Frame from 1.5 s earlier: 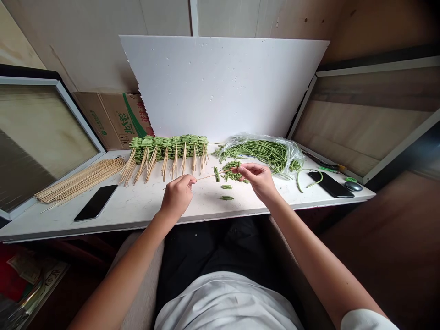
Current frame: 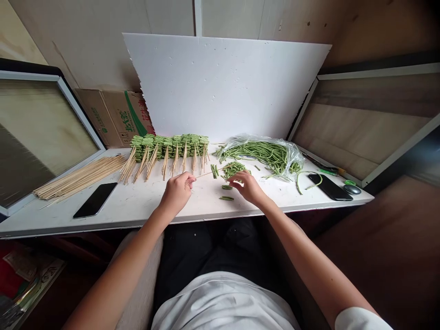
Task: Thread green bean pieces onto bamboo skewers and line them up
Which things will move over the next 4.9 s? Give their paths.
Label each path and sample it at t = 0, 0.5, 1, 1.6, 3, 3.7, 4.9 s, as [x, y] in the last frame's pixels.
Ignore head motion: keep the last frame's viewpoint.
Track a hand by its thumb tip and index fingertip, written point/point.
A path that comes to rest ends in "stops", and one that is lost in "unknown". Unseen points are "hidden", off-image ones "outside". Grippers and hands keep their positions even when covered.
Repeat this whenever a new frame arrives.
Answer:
short green bean piece: [217, 171] [219, 174] [218, 171] [222, 172] [219, 171] [220, 173] [223, 177]
short green bean piece: [227, 187] [228, 185] [236, 171] [242, 165] [239, 167] [240, 168] [226, 177]
right hand: [226, 183]/[226, 182] [231, 186]/[229, 188] [234, 173]/[234, 171] [244, 165]/[240, 164] [240, 168]/[239, 168] [239, 168]/[240, 170] [225, 176]/[226, 179]

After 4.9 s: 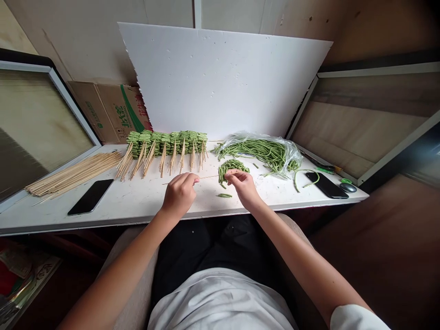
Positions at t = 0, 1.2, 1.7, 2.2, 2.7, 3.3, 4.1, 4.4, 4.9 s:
short green bean piece: [222, 174] [216, 167] [218, 168] [218, 169] [217, 169] [218, 169] [216, 169] [218, 169] [221, 172]
short green bean piece: [225, 174] [218, 166] [221, 167] [220, 168] [220, 169] [220, 169] [219, 168] [220, 169] [224, 172]
short green bean piece: [223, 185] [233, 169] [239, 164] [238, 164] [238, 163] [238, 164] [236, 164] [236, 165] [228, 172]
right hand: [224, 173]/[224, 177] [232, 170]/[231, 168] [242, 161]/[237, 161] [241, 161]/[237, 162] [240, 161]/[236, 162] [240, 161]/[235, 164] [238, 163]/[237, 163] [238, 163]/[238, 165] [231, 168]/[232, 171]

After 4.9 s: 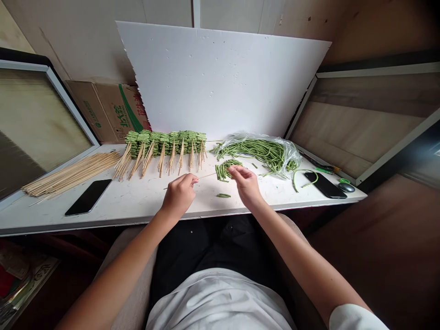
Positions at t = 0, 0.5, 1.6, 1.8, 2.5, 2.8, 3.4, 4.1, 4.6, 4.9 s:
short green bean piece: hidden hidden [238, 161] [237, 162] [236, 163] [236, 163] [235, 163] [233, 166] [225, 170] [224, 171]
right hand: [230, 168]/[230, 171] [223, 174]/[221, 176] [240, 163]/[237, 164] [240, 163]/[238, 165] [237, 163]/[236, 166] [236, 163]/[236, 164] [236, 163]/[235, 163] [232, 167]/[233, 169] [225, 171]/[225, 174] [219, 176]/[221, 179]

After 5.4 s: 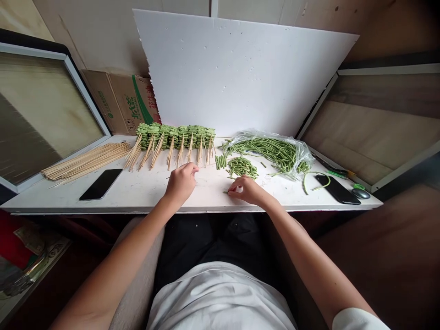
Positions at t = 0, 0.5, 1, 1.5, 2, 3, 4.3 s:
bamboo skewer with green bean pieces: [207, 165] [213, 165] [216, 168] [216, 168] [216, 169] [213, 169] [207, 164]
short green bean piece: [225, 160] [234, 159] [238, 163] [237, 163] [236, 163] [236, 165] hidden
short green bean piece: [229, 192] [257, 156] [255, 158] [254, 159] [253, 159] [248, 164] [228, 160]
left hand: [191, 171]/[198, 173] [195, 171]/[203, 172] [198, 174]/[207, 176] [199, 174]/[207, 176] [198, 175]/[207, 176] [192, 176]/[204, 177] [190, 170]/[197, 171]
right hand: [229, 192]/[229, 193] [259, 155]/[254, 159] [257, 157]/[250, 159] [256, 157]/[250, 160] [254, 157]/[250, 160] [247, 162]/[247, 165] [241, 167]/[241, 167]

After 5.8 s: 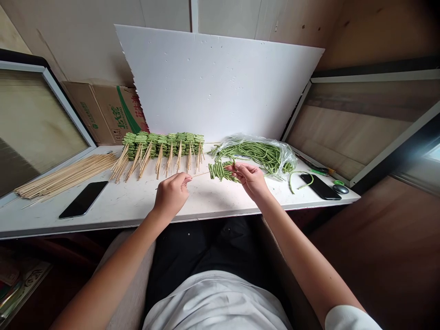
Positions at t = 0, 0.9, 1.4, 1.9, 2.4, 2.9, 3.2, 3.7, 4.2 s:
bamboo skewer with green bean pieces: [199, 174] [199, 176] [201, 175] [200, 179] [195, 184] [196, 192] [194, 193] [190, 193] [189, 193]
short green bean piece: [234, 166] [225, 170] [225, 171] [220, 175] [213, 181] [214, 191] [211, 194] [207, 192] [206, 193]
long whole green bean: hidden hidden hidden hidden hidden hidden [250, 152] [254, 134] [256, 146]
left hand: [182, 181]/[190, 182] [179, 184]/[190, 183] [181, 184]/[192, 183] [183, 184]/[191, 185] [182, 185]/[185, 189] [190, 191]/[187, 196] [189, 191]/[186, 197] [184, 191]/[181, 196] [183, 191]/[180, 197]
right hand: [236, 164]/[232, 165] [234, 166]/[231, 167] [229, 169]/[226, 169] [220, 177]/[219, 178] [239, 165]/[236, 169] [246, 159]/[243, 156] [245, 159]/[243, 160] [259, 131]/[255, 130] [256, 149]/[257, 149]

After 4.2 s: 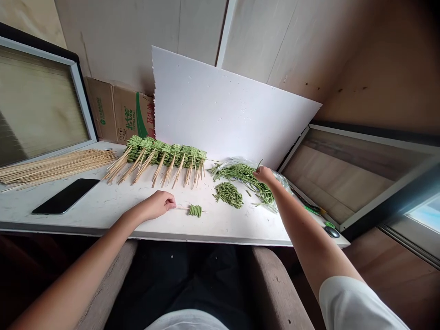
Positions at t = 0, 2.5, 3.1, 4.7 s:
long whole green bean: [255, 172] [240, 174] [244, 170] [216, 116]
left hand: [177, 206]/[172, 211] [179, 207]/[174, 211] [179, 206]/[175, 209] [172, 190]/[171, 189]
right hand: [255, 175]/[255, 176] [240, 178]/[237, 174] [244, 172]/[245, 171] [231, 113]/[237, 116]

